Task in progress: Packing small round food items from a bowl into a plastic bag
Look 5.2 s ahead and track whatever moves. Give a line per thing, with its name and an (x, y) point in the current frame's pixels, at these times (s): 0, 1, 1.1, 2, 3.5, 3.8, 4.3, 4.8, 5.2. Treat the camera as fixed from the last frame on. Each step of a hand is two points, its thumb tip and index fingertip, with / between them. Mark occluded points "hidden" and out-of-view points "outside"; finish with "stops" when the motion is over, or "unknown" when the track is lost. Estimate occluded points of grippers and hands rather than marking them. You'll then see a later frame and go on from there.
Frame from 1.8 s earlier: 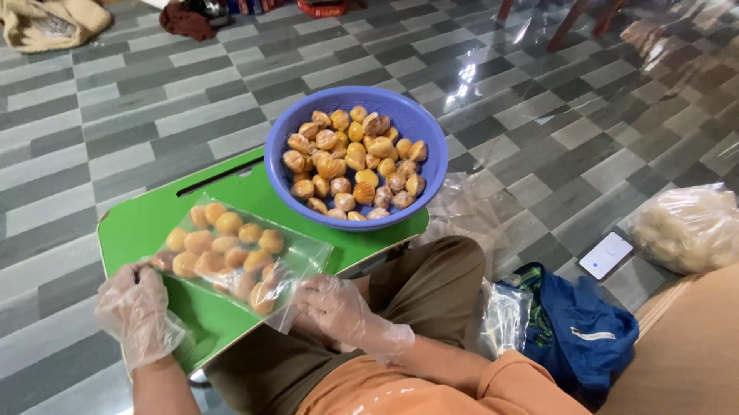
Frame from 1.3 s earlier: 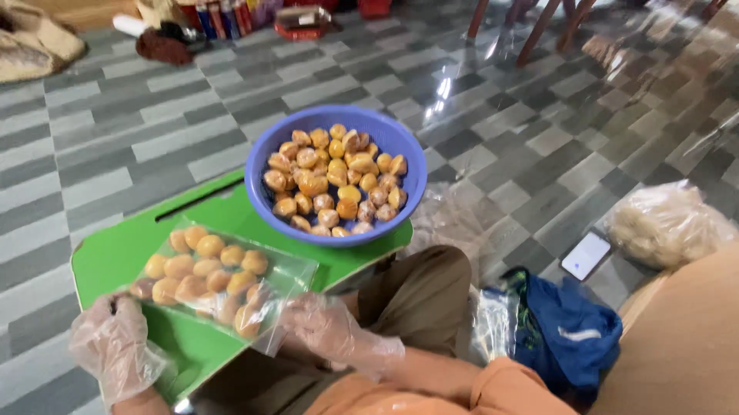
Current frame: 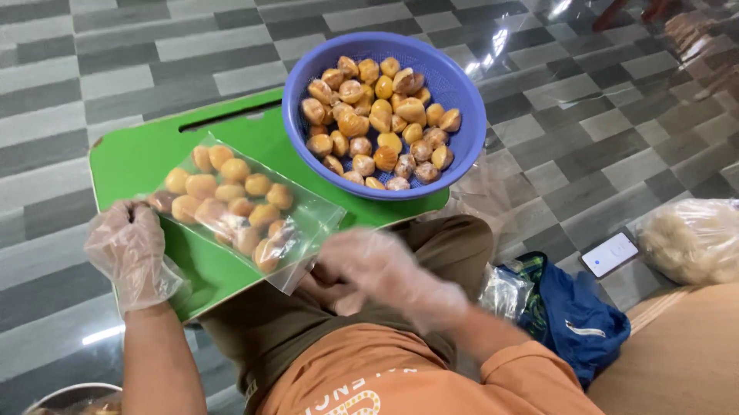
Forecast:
round golden pastry: (385, 158) (377, 134) (376, 128) (305, 255) (290, 203) stops
right hand: (329, 266)/(310, 262) (366, 149)/(365, 130) (371, 144)/(357, 117) (308, 275)/(296, 238) (291, 223)/(283, 192) (294, 222)/(282, 193) (295, 227)/(288, 202) (299, 233)/(278, 221) (300, 234)/(279, 219)

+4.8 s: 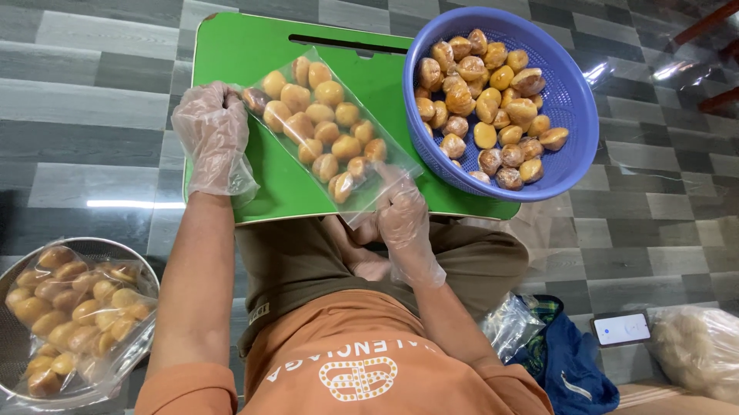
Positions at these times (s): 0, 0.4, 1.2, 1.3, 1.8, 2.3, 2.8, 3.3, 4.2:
right hand: (385, 185)/(371, 165) (382, 187)/(370, 163) (390, 175)/(385, 184) (390, 180)/(386, 189) (395, 184)/(386, 183) (393, 184)/(384, 185) (392, 186)/(380, 185) (390, 186)/(382, 185) (393, 212)/(392, 197)

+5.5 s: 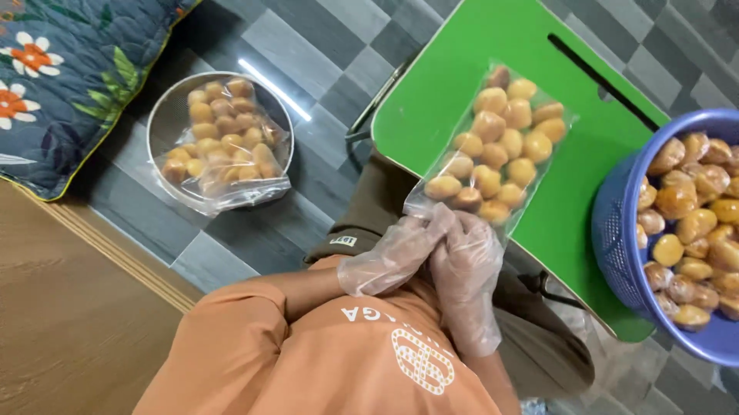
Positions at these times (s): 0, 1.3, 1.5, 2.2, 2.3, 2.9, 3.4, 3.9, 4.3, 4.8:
clear zip bag filled with round pastries: (491, 156) (222, 113) (217, 127) (433, 213) stops
clear plastic zip bag: hidden hidden hidden hidden hidden hidden (494, 403) outside outside (497, 269)
left hand: (465, 208)/(455, 234) (145, 97)/(144, 106) (147, 147)/(159, 150) (213, 102)/(208, 85) (268, 101)/(269, 82) (442, 135)/(441, 133) (425, 122)/(426, 121) (440, 129)/(443, 126) (567, 230)/(540, 189) (496, 208)/(507, 203)
right hand: (442, 224)/(438, 216) (488, 295)/(489, 284) (489, 294)/(491, 283) (484, 302)/(488, 293) (480, 304)/(486, 297) outside (550, 403)/(546, 397) outside outside outside

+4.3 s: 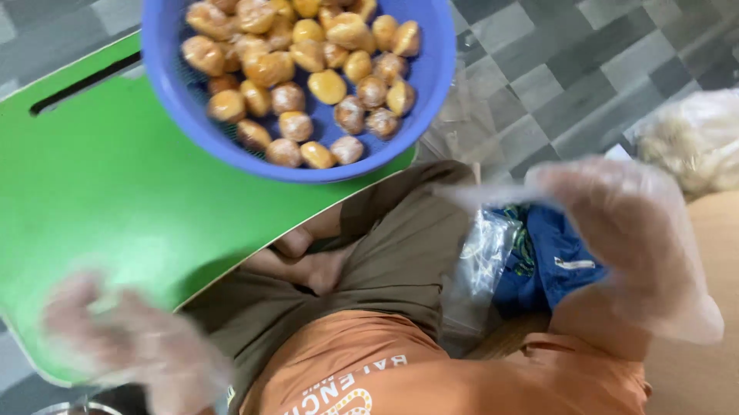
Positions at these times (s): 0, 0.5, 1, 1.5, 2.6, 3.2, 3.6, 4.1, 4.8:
clear plastic zip bag: (491, 196) (259, 267) (110, 207) (98, 206) (103, 209) (171, 229) (175, 248) (178, 249) (191, 235)
left hand: (114, 297)/(88, 279) (142, 288)/(147, 271) (47, 221)/outside (211, 272)/(175, 231) (217, 257)/(198, 255) (262, 271)/(268, 261) (273, 262)/(266, 246) (293, 271)/(270, 242) (253, 280)/(245, 280)
right hand: (592, 191)/(557, 182) (336, 215)/(340, 161) (338, 243)/(327, 229) (312, 258)/(301, 248) (286, 261)/(274, 256) (288, 259)/(277, 243) (286, 256)/(277, 252) (289, 250)/(286, 251) (302, 244)/(301, 246)

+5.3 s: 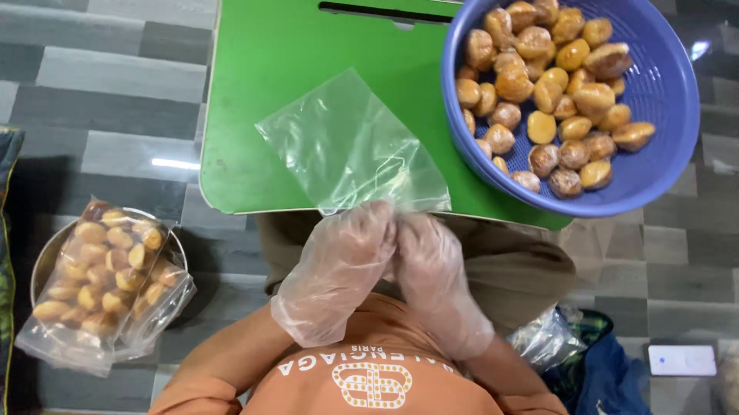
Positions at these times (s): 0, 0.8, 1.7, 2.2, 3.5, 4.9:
clear plastic zip bag: (352, 153) (354, 156) (376, 173) (378, 167) (324, 122) (332, 93)
left hand: (384, 219)/(386, 224) (417, 214)/(418, 191) (301, 93)/(313, 108) (313, 100)/(316, 99) (392, 222)/(392, 131) (375, 168)/(376, 169)
right hand: (388, 226)/(395, 226) (305, 160)/(297, 109) (322, 159)/(288, 126) (328, 161)/(290, 133) (393, 198)/(370, 182) (505, 144)/(531, 146)

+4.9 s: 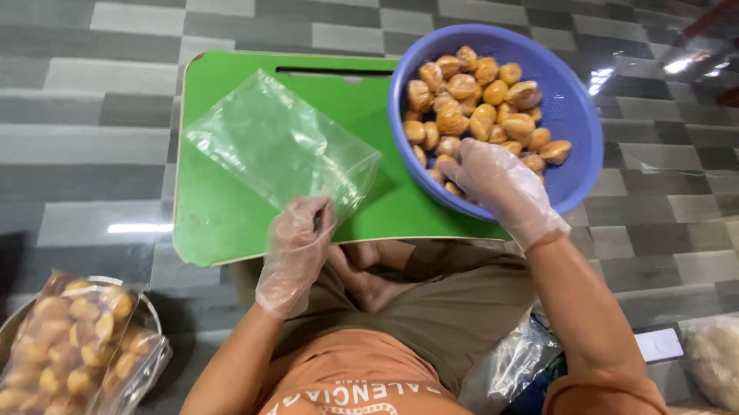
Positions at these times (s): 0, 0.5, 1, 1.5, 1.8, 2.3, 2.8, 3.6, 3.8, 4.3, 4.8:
clear plastic zip bag: (285, 148) (276, 149) (318, 170) (336, 201) (340, 201) (335, 201) (337, 200) (337, 196) (340, 200) stops
round pale golden pastry: (446, 165) (433, 178) (335, 196) (266, 168) (272, 165) (259, 165) (260, 168) (262, 164) (263, 165) (264, 169) (273, 169)
left hand: (332, 207)/(333, 208) (328, 211)/(332, 205) (347, 244)/(356, 233) (281, 217)/(283, 197) (224, 167)/(220, 150) (230, 172)/(233, 148) (228, 171)/(232, 150) (246, 169)/(249, 153) (263, 172)/(261, 155) (257, 167)/(261, 154) (267, 168)/(269, 155)
right hand: (441, 173)/(463, 173) (419, 197)/(416, 171) (334, 208)/(332, 190) (266, 188)/(265, 158) (268, 172)/(274, 152) (267, 175)/(265, 158) (257, 186)/(261, 159) (265, 167)/(269, 160) (264, 171)/(259, 159) (276, 172)/(269, 164) (294, 181)/(283, 171)

